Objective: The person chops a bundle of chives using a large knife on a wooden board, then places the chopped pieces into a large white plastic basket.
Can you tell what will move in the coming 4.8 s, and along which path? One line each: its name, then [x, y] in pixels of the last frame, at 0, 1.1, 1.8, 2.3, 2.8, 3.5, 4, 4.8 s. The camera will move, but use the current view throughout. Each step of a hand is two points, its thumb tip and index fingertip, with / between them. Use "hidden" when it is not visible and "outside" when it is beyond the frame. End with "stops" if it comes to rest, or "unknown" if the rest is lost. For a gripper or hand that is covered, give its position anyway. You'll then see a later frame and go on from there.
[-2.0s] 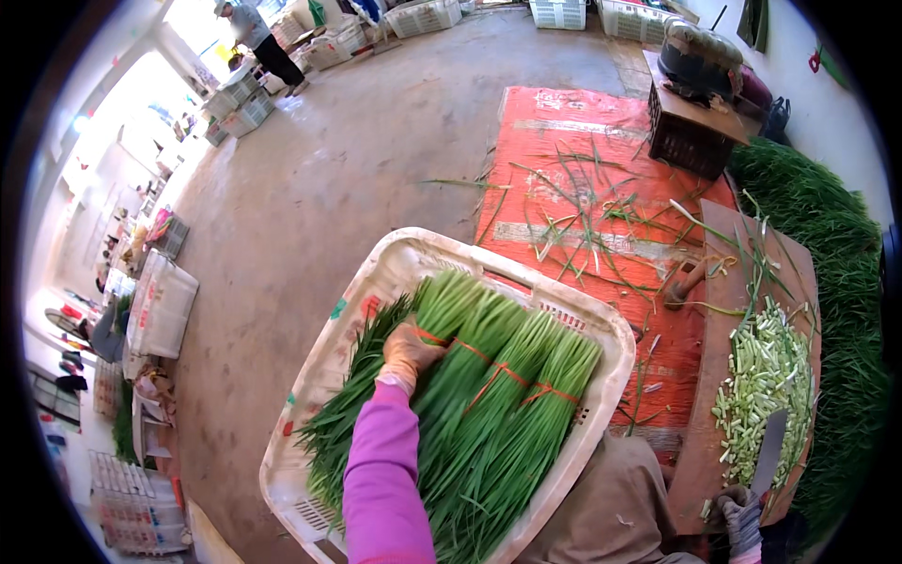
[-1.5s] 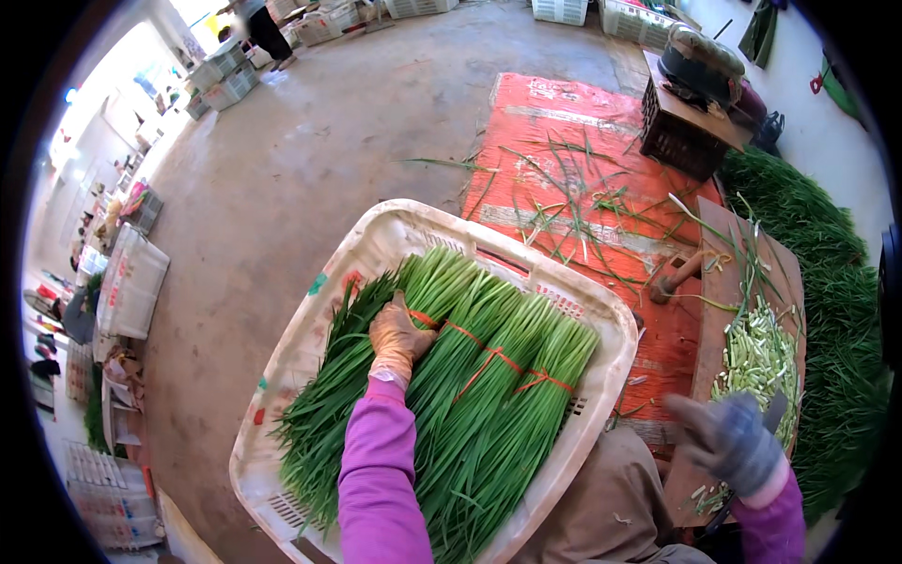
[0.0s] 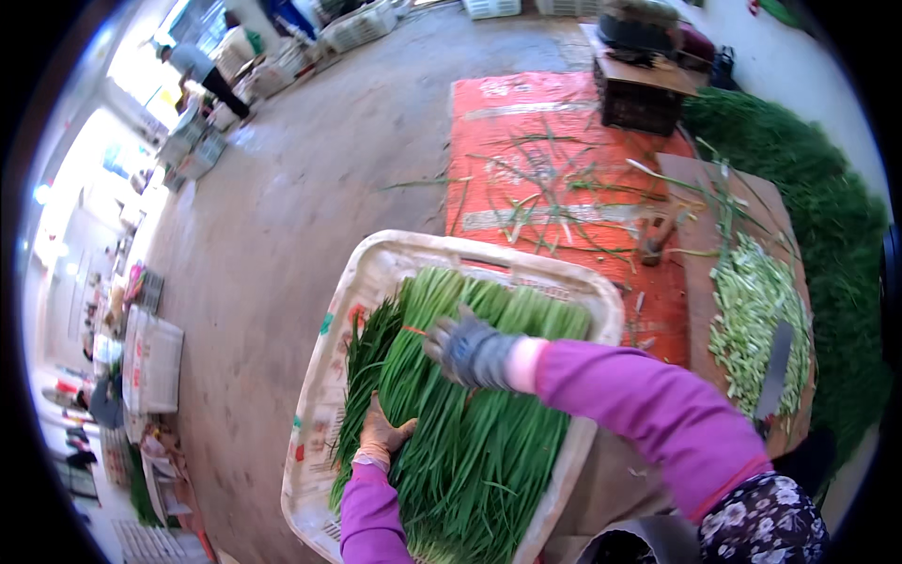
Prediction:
tied bundle of chives: [402, 374] [515, 461] stops
tied bundle of chives with loose red string: hidden [833, 240] [833, 240] [840, 265] [835, 307] [599, 311] [559, 413] [556, 408]
left hand: [415, 426]/[369, 391] [522, 427]/[512, 395] [646, 411]/[636, 380] [695, 411]/[693, 391] [710, 387]/[712, 351] [830, 434]/[813, 335] [561, 558]/[570, 515] [623, 522]/[579, 439]
right hand: [444, 369]/[431, 342] [788, 504]/[789, 495] [801, 464]/[802, 462] unknown

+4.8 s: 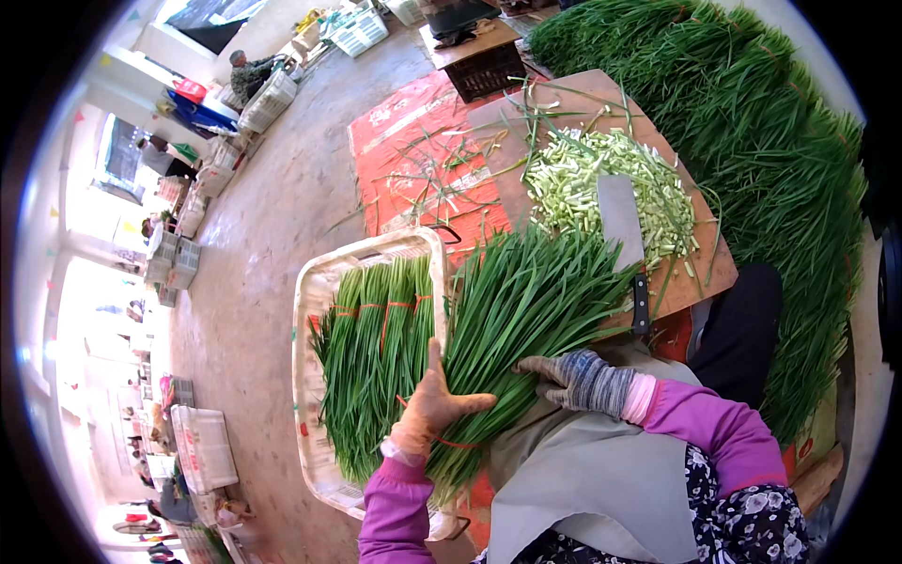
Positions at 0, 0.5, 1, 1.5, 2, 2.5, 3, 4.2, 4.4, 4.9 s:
tied bundle of chives with loose red string: [496, 345] [468, 338] [463, 357] [460, 348] [489, 351] [502, 346] [493, 356] [489, 356] [490, 359] [504, 360]
left hand: [493, 400]/[433, 341] [459, 379]/[455, 361] [420, 370]/[418, 354] [430, 368]/[434, 356] [452, 369]/[444, 355] [518, 381]/[537, 358] [493, 384]/[494, 362] [501, 382]/[472, 353] [502, 385]/[473, 355] [510, 399]/[480, 356]
right hand: [546, 394]/[521, 367] [519, 424]/[469, 394] [544, 418]/[532, 397] [489, 376]/[464, 313] [556, 377]/[538, 351] [553, 375]/[538, 350] [540, 376]/[535, 336] [560, 270]/[540, 237] [513, 323]/[510, 291] [539, 404]/[528, 367]

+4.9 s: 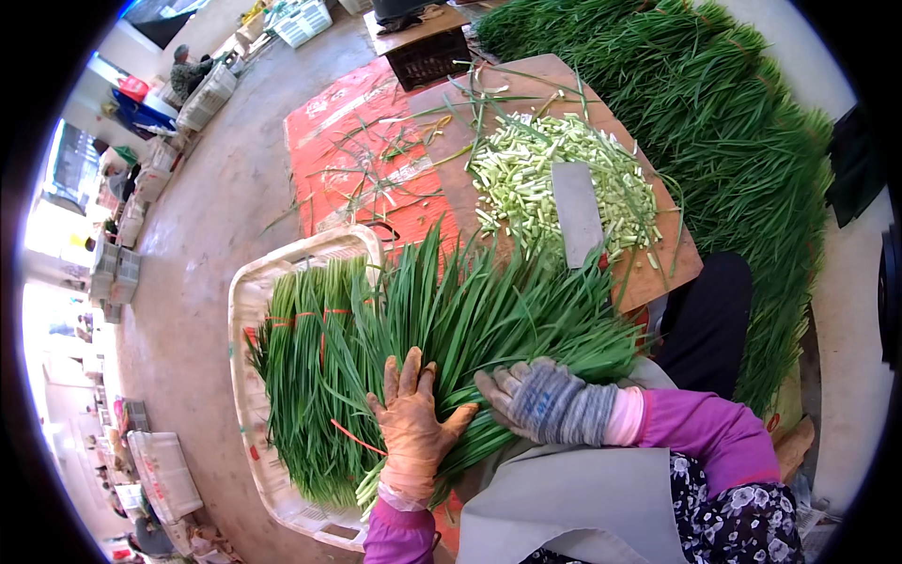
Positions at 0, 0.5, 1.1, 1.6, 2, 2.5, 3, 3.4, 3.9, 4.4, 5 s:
tied bundle of chives with loose red string: [454, 360] [459, 360] [461, 357] [458, 368] [445, 366] [431, 351] [448, 348] [444, 326] [431, 349] [428, 329] [442, 345]
left hand: [468, 410]/[430, 366] [468, 414]/[429, 367] [466, 409]/[430, 368] [453, 476]/[366, 437] [437, 460]/[359, 399] [386, 457]/[401, 452] [447, 408]/[389, 346] [407, 375]/[402, 357] [366, 367]/[374, 352] [378, 376]/[379, 354] [373, 369]/[383, 353]
right hand: [501, 415]/[486, 376] [524, 429]/[500, 397] [532, 434]/[510, 406] [574, 377]/[561, 338] [597, 356]/[591, 308] [605, 339]/[605, 299] [564, 412]/[545, 388] [490, 423]/[422, 387] [506, 416]/[481, 385] [423, 418]/[388, 367] [490, 408]/[472, 372]

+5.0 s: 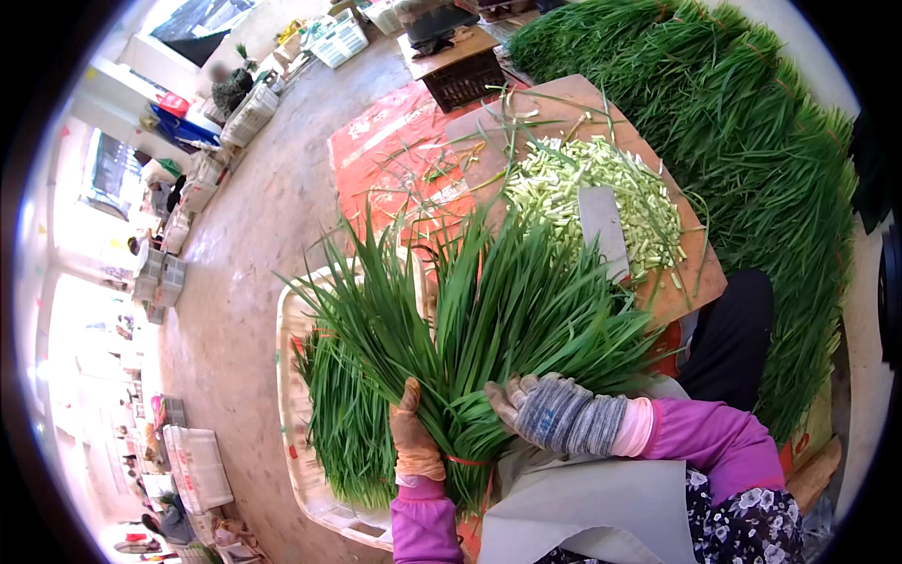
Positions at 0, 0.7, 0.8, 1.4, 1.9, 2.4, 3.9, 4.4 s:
tied bundle of chives with loose red string: [472, 360] [457, 360] [461, 356] [484, 355] [389, 347] [429, 316] [451, 302] [451, 299]
left hand: [409, 379]/[419, 366] [429, 380]/[428, 363] [435, 381]/[432, 365] [478, 436]/[397, 380] [373, 416]/[386, 382] [430, 307]/[453, 295] [536, 305]/[520, 231] [528, 272]/[525, 231]
right hand: [513, 419]/[498, 386] [495, 374]/[474, 347] [461, 337]/[457, 307] [555, 157]/[550, 129] [655, 275]/[655, 241] [612, 300]/[623, 240] [623, 304]/[635, 256] [603, 320]/[606, 270]

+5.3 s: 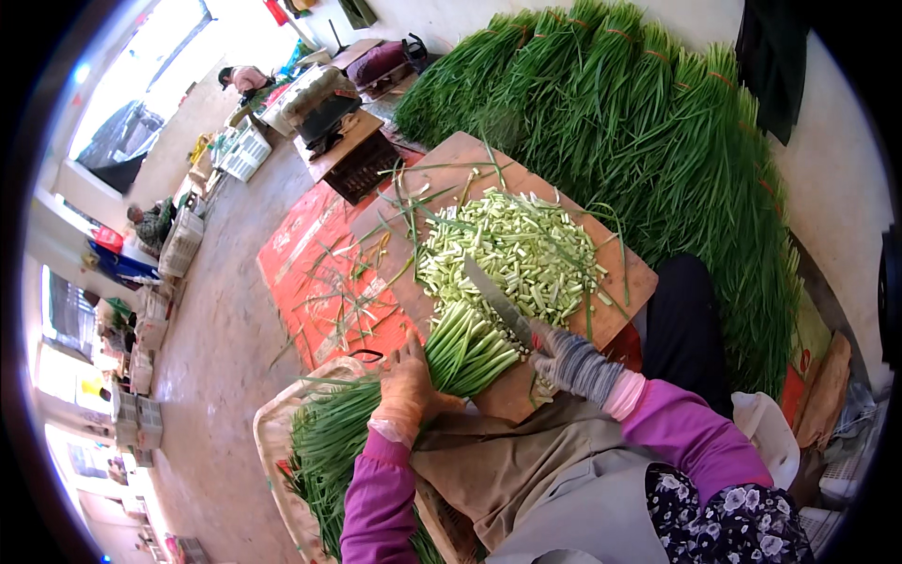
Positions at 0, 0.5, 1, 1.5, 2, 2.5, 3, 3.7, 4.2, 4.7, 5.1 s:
cleaver with black handle: [507, 312] [506, 303] [511, 315] [511, 315] [511, 315] [515, 315] [516, 316] [515, 342] [517, 340] [516, 327] [518, 340]
left hand: [455, 407]/[404, 330] [474, 395]/[416, 323] [474, 395]/[418, 325] [477, 395]/[420, 322] [479, 391]/[424, 321] [499, 390]/[454, 300] [491, 370]/[449, 310] [495, 374]/[453, 308] [498, 370]/[439, 293] [498, 364]/[462, 321] [493, 354]/[465, 322]
right hand: [531, 361]/[525, 325] [495, 356]/[501, 330] [489, 349]/[496, 343] [530, 370]/[528, 374] [482, 392]/[486, 379] [546, 357]/[549, 308] [546, 356]/[546, 337] [547, 381]/[551, 360] [550, 373]/[551, 346] [551, 364]/[554, 346] [554, 371]/[558, 351]

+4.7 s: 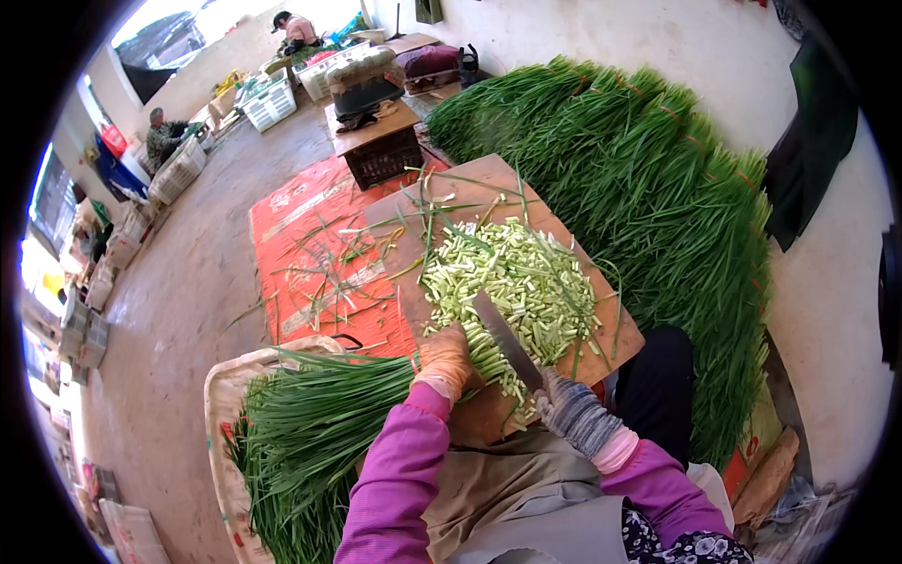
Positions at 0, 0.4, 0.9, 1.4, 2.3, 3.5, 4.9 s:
tied bundle of chives with loose red string: [375, 391] [379, 388] [377, 393] [382, 392] [375, 393] [369, 387] [422, 422]
cleaver with black handle: [514, 352] [512, 365] [501, 353] [485, 337] [499, 383] [480, 332] [525, 395]
left hand: [478, 384]/[452, 335] [473, 373]/[453, 336] [464, 365]/[457, 343] [472, 371]/[464, 343] [468, 398]/[448, 330] [409, 425]/[401, 337] [371, 419]/[394, 376]
right hand: [534, 395]/[538, 379] [534, 402]/[540, 385] [522, 390]/[528, 390] [509, 384]/[512, 377] [511, 420]/[517, 414] [504, 355]/[505, 337] [519, 333]/[497, 304]

